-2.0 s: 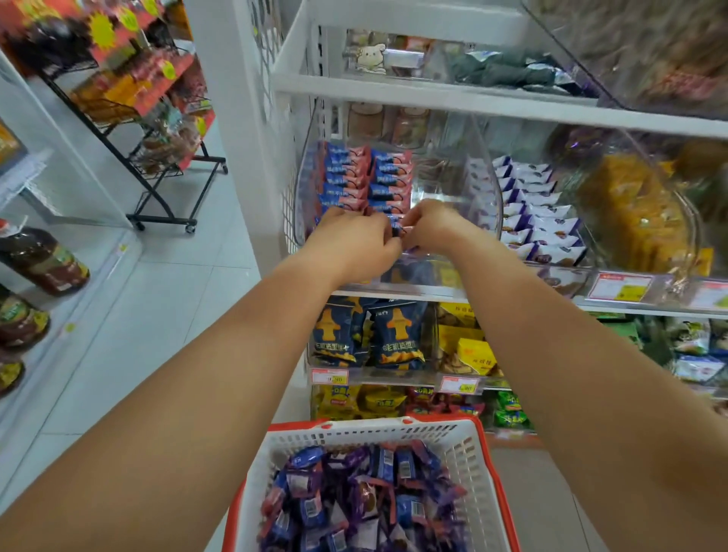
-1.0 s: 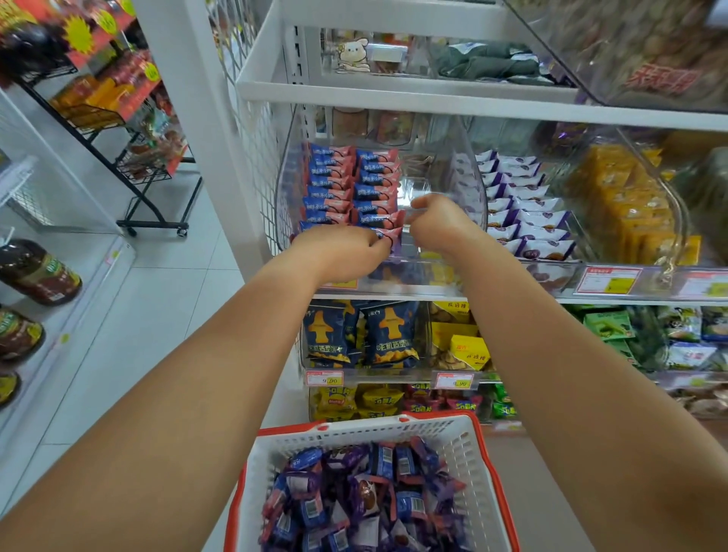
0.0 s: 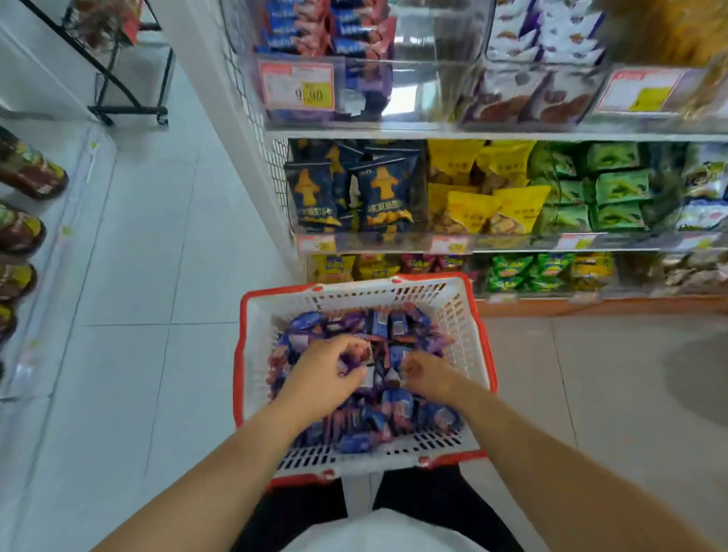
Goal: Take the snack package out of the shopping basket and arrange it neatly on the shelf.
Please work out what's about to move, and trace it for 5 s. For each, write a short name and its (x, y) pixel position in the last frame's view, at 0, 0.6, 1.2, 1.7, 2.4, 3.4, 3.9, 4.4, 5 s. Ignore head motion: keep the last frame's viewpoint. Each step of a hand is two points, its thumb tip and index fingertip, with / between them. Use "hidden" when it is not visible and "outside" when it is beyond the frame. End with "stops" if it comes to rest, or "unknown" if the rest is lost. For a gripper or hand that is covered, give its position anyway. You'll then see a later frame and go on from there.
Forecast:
blue and pink snack packet: hidden (398, 367) (351, 236) outside (367, 21) (364, 25) stops
left hand: (368, 363)/(367, 342) (339, 386)/(338, 371) (345, 240)/(338, 224) (340, 37)/outside (372, 103)/(362, 55) (372, 109)/(358, 63) (373, 107)/(361, 63) (384, 165)/(388, 128) (353, 397)/(352, 375)
right hand: (407, 379)/(403, 376) (382, 386)/(389, 365) (345, 253)/(353, 239) (387, 1)/outside (376, 65)/(380, 65) (406, 53)/(382, 43) (422, 19)/outside (422, 182)/(406, 170) (424, 419)/(430, 398)

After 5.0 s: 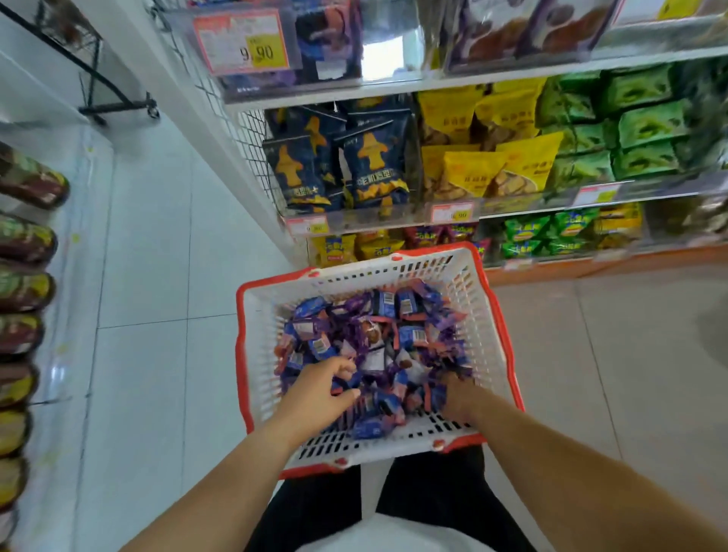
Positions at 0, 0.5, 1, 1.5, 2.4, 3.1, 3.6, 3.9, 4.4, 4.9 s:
blue and pink snack packet: hidden (409, 368) (348, 223) outside (331, 50) stops
blue and pink snack packet: hidden hidden hidden hidden hidden hidden (370, 402) (378, 387) (342, 328) (338, 234)
left hand: (358, 386)/(356, 363) (360, 353)/(359, 339) (320, 236)/(321, 208) outside (311, 53)/outside (324, 350)/(329, 333) (314, 395)/(316, 379) (309, 397)/(312, 379) (348, 345)/(336, 316) (318, 260)/(322, 219)
right hand: (438, 400)/(445, 377) (406, 372)/(410, 368) (341, 226)/(343, 207) outside outside (373, 347)/(371, 344) (385, 408)/(366, 383) (395, 391)/(380, 369) (350, 325)/(345, 306) (356, 181)/(332, 231)

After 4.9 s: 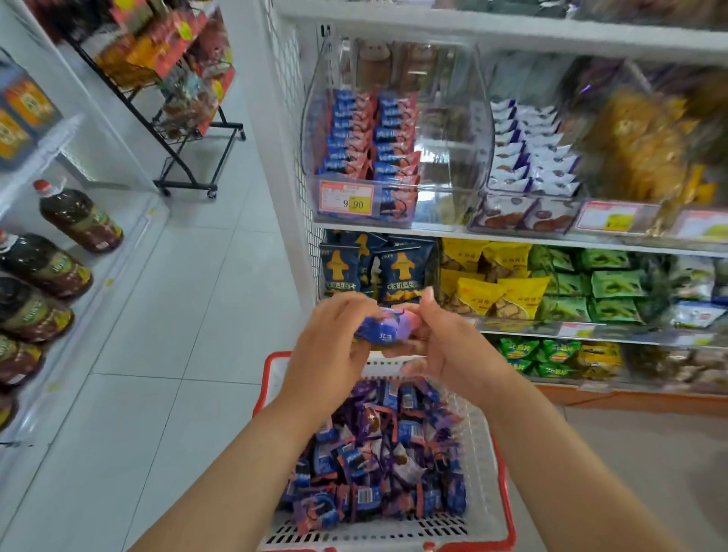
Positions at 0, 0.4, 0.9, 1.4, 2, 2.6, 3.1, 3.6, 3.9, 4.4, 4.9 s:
blue and pink snack packet: (389, 327) (393, 286) (410, 155) (437, 103) (437, 108) (436, 117) stops
blue and pink snack packet: hidden hidden hidden hidden hidden hidden hidden (365, 443) (353, 456) (353, 459) (373, 355)
left hand: (367, 342)/(381, 315) (371, 268)/(370, 247) (410, 162)/(402, 136) (433, 106)/(427, 84) (429, 109)/(429, 90) (432, 111)/(428, 95) (451, 116)/(451, 105) (373, 342)/(377, 337) (320, 449)/(324, 440) (312, 454)/(315, 440) (370, 371)/(366, 333)
right hand: (410, 296)/(383, 324) (395, 296)/(397, 263) (463, 143)/(466, 124) (479, 132)/(492, 104) (482, 130)/(485, 107) (482, 132)/(482, 109) (479, 138)/(483, 109) (396, 375)/(396, 361) (370, 464)/(365, 448) (364, 462)/(362, 453) (380, 364)/(378, 348)

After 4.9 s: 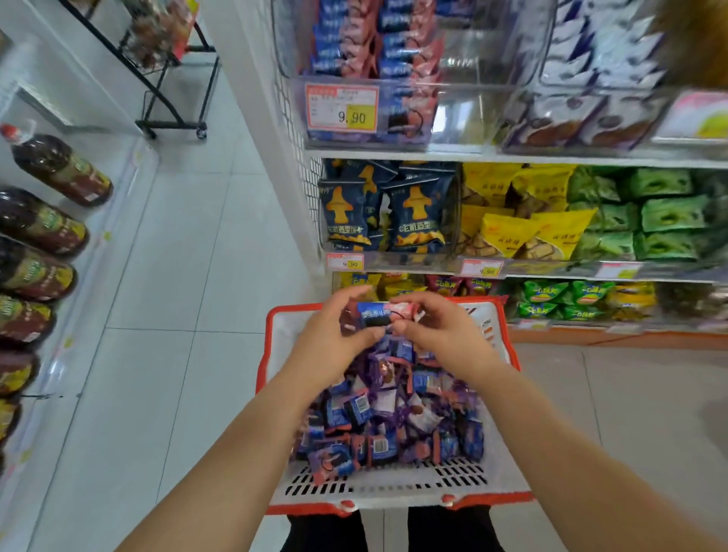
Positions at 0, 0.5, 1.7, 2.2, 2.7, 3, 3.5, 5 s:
blue and pink snack packet: (384, 313) (437, 46) (453, 6) stops
blue and pink snack packet: (427, 381) (427, 381) (427, 381) (427, 381) (427, 381) (427, 381) (418, 381) (446, 27)
left hand: (381, 329)/(375, 286) (438, 80)/(419, 17) (445, 5)/outside outside (492, 9)/(494, 8) (414, 279)/(414, 277) (346, 403)/(350, 400) (449, 51)/(431, 6)
right hand: (393, 322)/(390, 304) (528, 40)/(532, 9) (515, 52)/outside (512, 58)/outside (506, 65)/outside (445, 267)/(441, 243) (414, 402)/(419, 361) (533, 22)/outside

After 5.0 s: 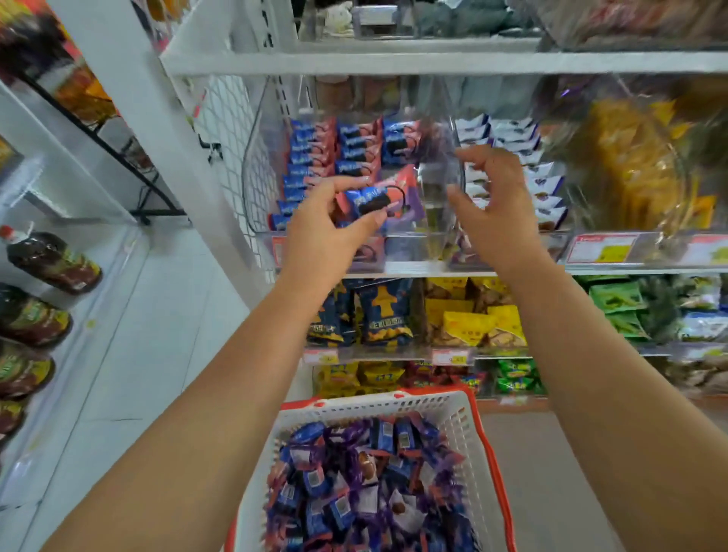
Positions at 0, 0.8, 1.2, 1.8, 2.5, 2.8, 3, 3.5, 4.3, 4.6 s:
blue and pink snack packet: (380, 199) (405, 152) stops
blue and pink snack packet: outside outside outside outside outside outside outside (331, 506) (388, 190) (402, 144)
left hand: (385, 214)/(366, 186) (400, 158)/(391, 137) (400, 161)/(390, 138) (421, 155)/(419, 143) (354, 472)/(359, 466) (327, 523)/(332, 515) (314, 533)/(318, 526) (322, 471)/(322, 473) (380, 197)/(377, 169) (403, 150)/(395, 129)
right hand: (451, 187)/(455, 155) (436, 192)/(452, 141) (434, 195)/(453, 142) (434, 200)/(452, 141) (397, 492)/(397, 483) (379, 547)/(375, 534) outside/(360, 526) (351, 507)/(334, 488) (439, 206)/(441, 176) (445, 210)/(442, 172)

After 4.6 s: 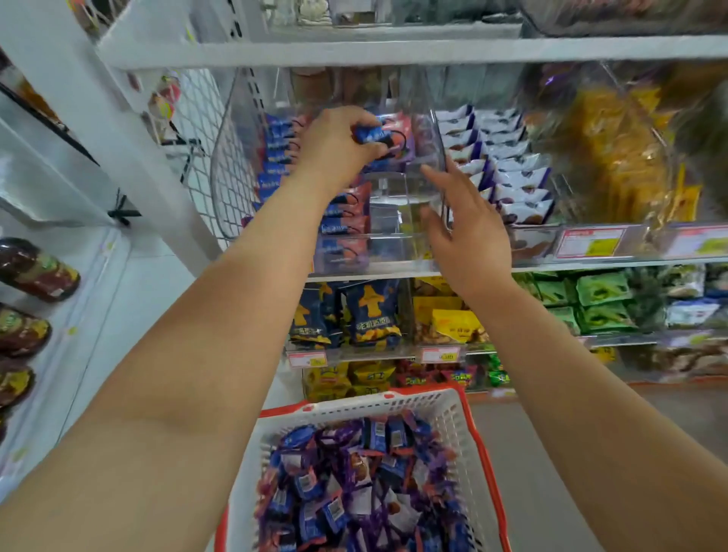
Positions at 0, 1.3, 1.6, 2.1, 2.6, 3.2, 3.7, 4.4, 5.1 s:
blue and pink snack packet: (382, 139) (389, 159) stops
blue and pink snack packet: outside outside outside outside outside (359, 436) (382, 234) (391, 171) (387, 177)
left hand: (383, 144)/(375, 123) (399, 187)/(400, 179) (376, 317)/(380, 309) (282, 537)/(285, 528) (271, 539)/(278, 525) (365, 447)/(365, 395) (372, 249)/(369, 217) (383, 172)/(378, 155) (390, 157)/(389, 143)
right hand: (429, 208)/(425, 168) (424, 216)/(426, 169) (411, 294)/(419, 257) outside/(321, 548) outside (361, 444)/(370, 365) (445, 229)/(458, 189) (422, 228)/(452, 166) (430, 231)/(461, 174)

